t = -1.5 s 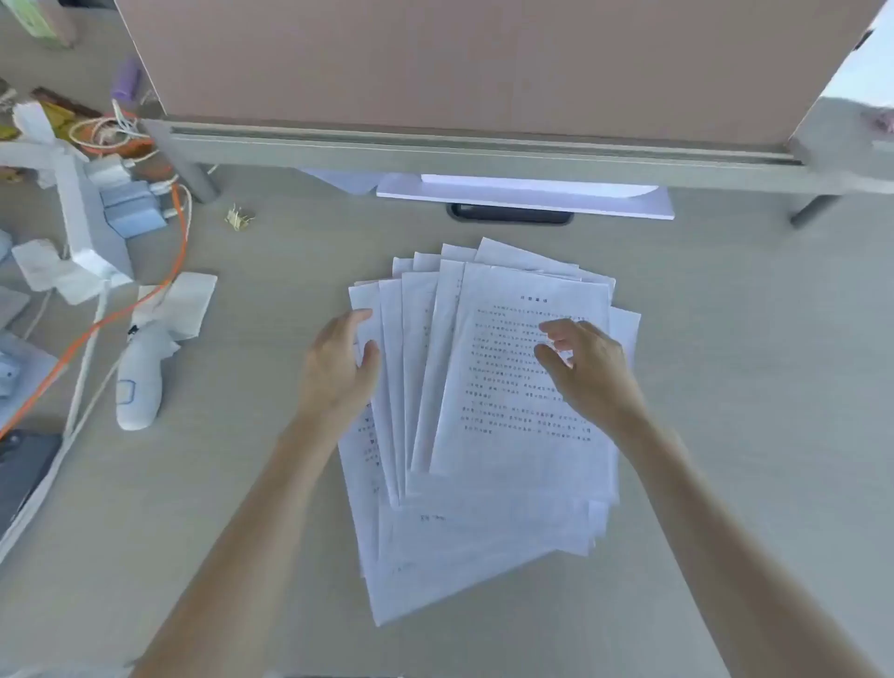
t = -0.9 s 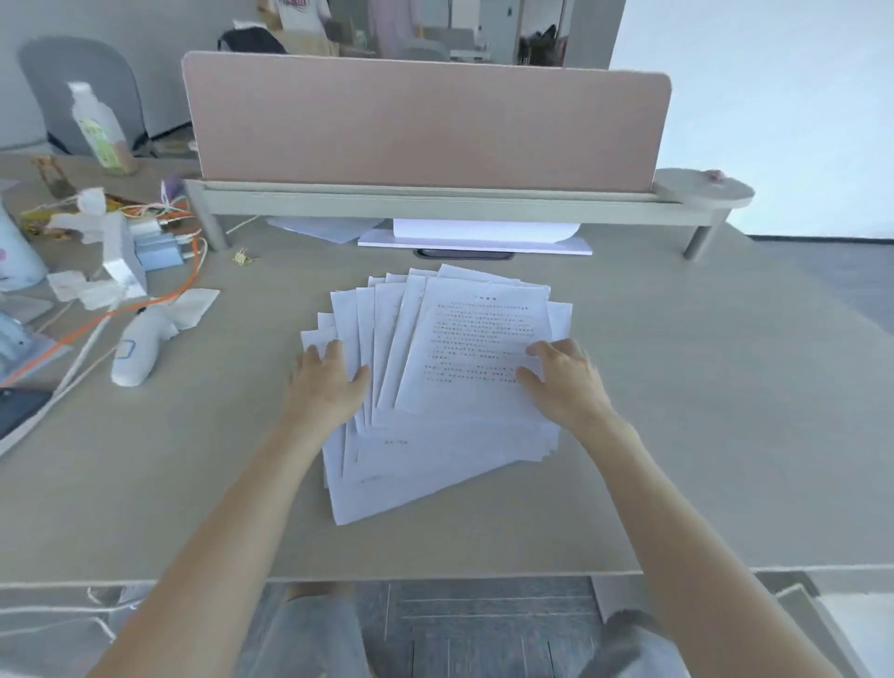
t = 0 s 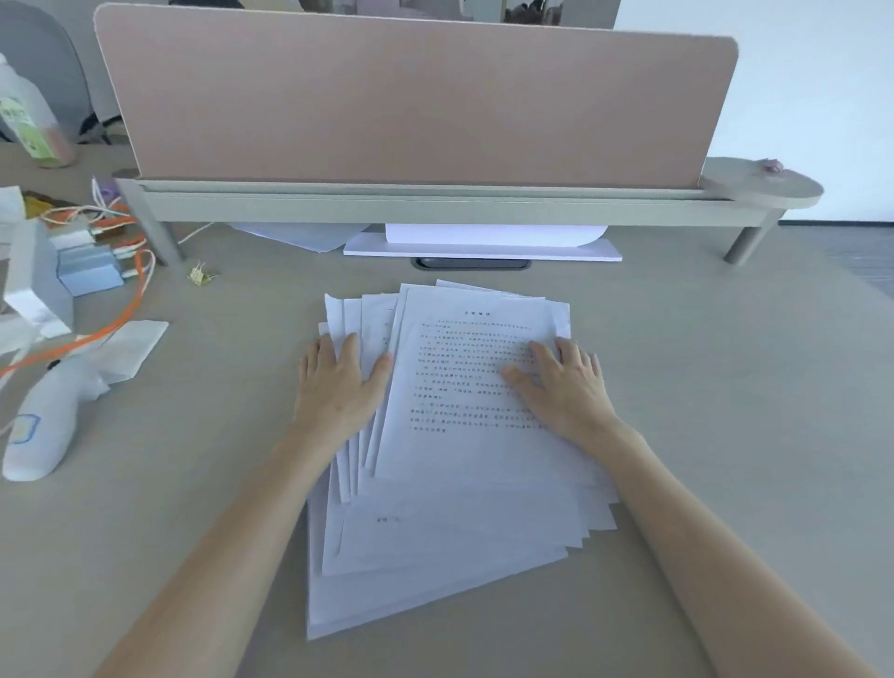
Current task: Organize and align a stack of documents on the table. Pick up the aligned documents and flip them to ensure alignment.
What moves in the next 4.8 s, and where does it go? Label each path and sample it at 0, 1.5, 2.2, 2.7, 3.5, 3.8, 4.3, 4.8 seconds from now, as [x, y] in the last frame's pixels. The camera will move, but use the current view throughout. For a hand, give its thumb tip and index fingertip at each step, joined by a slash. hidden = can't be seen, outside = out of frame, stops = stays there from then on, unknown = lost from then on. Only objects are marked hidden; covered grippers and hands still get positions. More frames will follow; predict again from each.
stack of printed white documents: [454, 440] [437, 448] [439, 446] [440, 434] [444, 415] [454, 429] [446, 426] [456, 330]
left hand: [382, 355]/[353, 347] [351, 358]/[320, 330] [350, 375]/[326, 339] [369, 363]/[369, 352] [381, 365]/[390, 352] [393, 372]/[406, 366] [382, 365]/[402, 362] [398, 318]/[402, 304]
right hand: [510, 370]/[533, 357] [486, 385]/[509, 364] [478, 376]/[508, 364] [474, 367]/[493, 336] [525, 359]/[513, 355] [530, 351]/[537, 356] [499, 380]/[507, 342] [537, 305]/[520, 282]

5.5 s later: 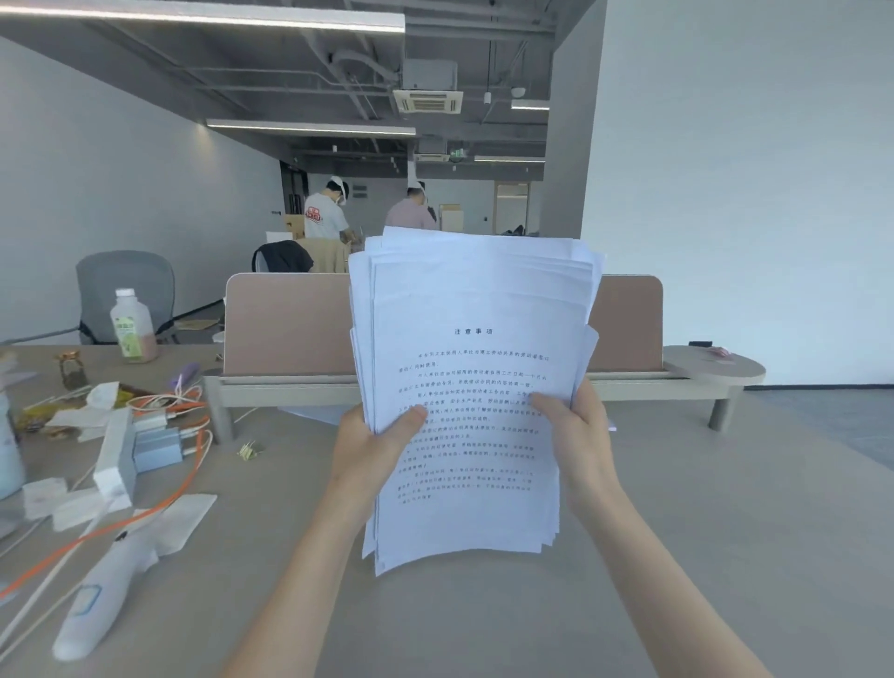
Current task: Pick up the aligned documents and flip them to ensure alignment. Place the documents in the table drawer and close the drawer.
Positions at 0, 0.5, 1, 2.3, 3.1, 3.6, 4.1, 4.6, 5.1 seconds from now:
stack of printed white documents: [471, 405] [474, 427] [480, 443] [485, 452] [480, 427] [471, 430] [454, 423] [448, 442] [597, 552]
left hand: [426, 407]/[422, 395] [429, 409]/[422, 405] [427, 427]/[433, 419] [439, 426]/[442, 421] [427, 411]/[435, 413] [436, 452]/[432, 450] [424, 459]/[424, 456] [423, 475]/[424, 476] [558, 587]/[555, 587]
right hand: [535, 399]/[531, 369] [534, 374]/[539, 363] [544, 369]/[553, 366] [548, 370]/[540, 330] [536, 388]/[547, 373] [514, 427]/[521, 405] [502, 461]/[503, 434] [506, 481]/[506, 469] [705, 603]/[697, 616]

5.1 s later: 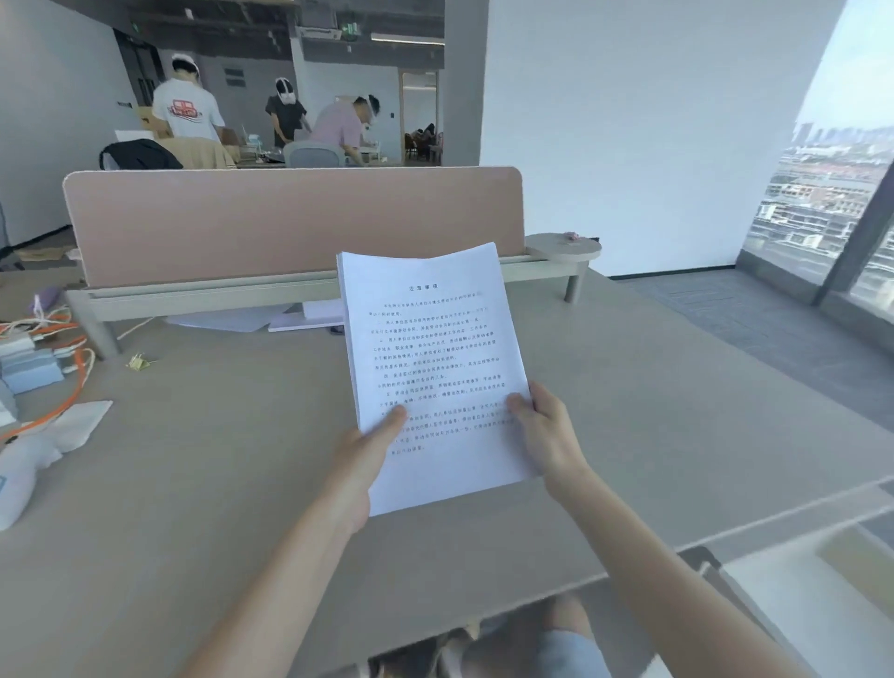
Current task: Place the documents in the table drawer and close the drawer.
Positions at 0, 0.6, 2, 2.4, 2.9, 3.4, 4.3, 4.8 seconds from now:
stack of printed white documents: [436, 377] [796, 571] outside outside outside outside stops
light gray desk drawer: [817, 604] [817, 604] [817, 604] [817, 604] [817, 604] outside [805, 669] [767, 620]
left hand: [407, 404]/[408, 407] [676, 541]/[697, 555] outside outside outside [886, 570]/[877, 499] [821, 538]/[852, 478] [806, 528]/[850, 478]
right hand: [513, 402]/[511, 414] [851, 606]/[824, 587] outside outside outside outside outside outside

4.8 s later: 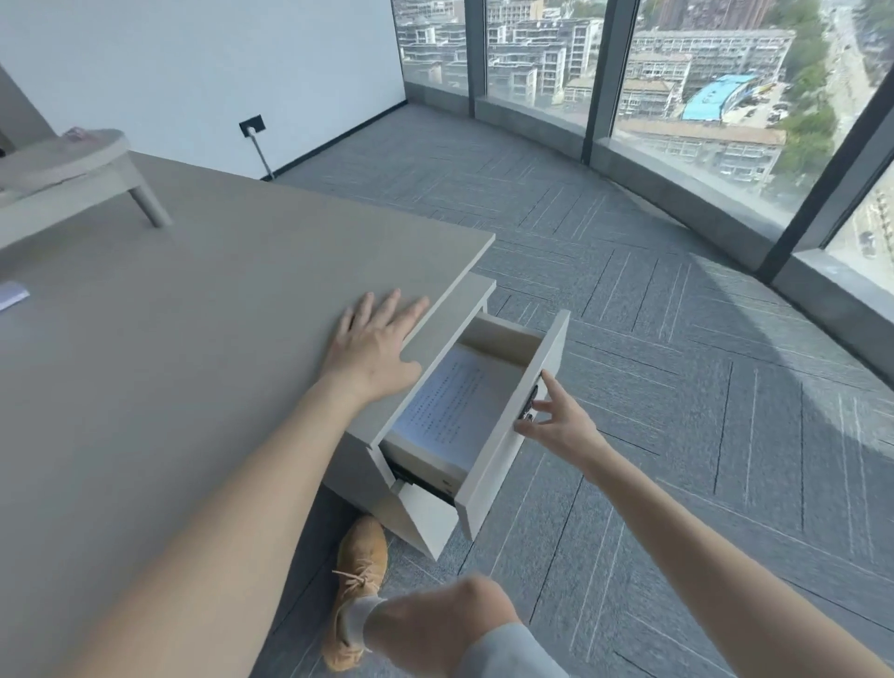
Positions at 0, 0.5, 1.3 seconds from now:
light gray desk drawer: [475, 412] [449, 397] [439, 376]
right hand: [511, 425]/[539, 365] [458, 402]/[489, 353] [426, 389]/[456, 349]

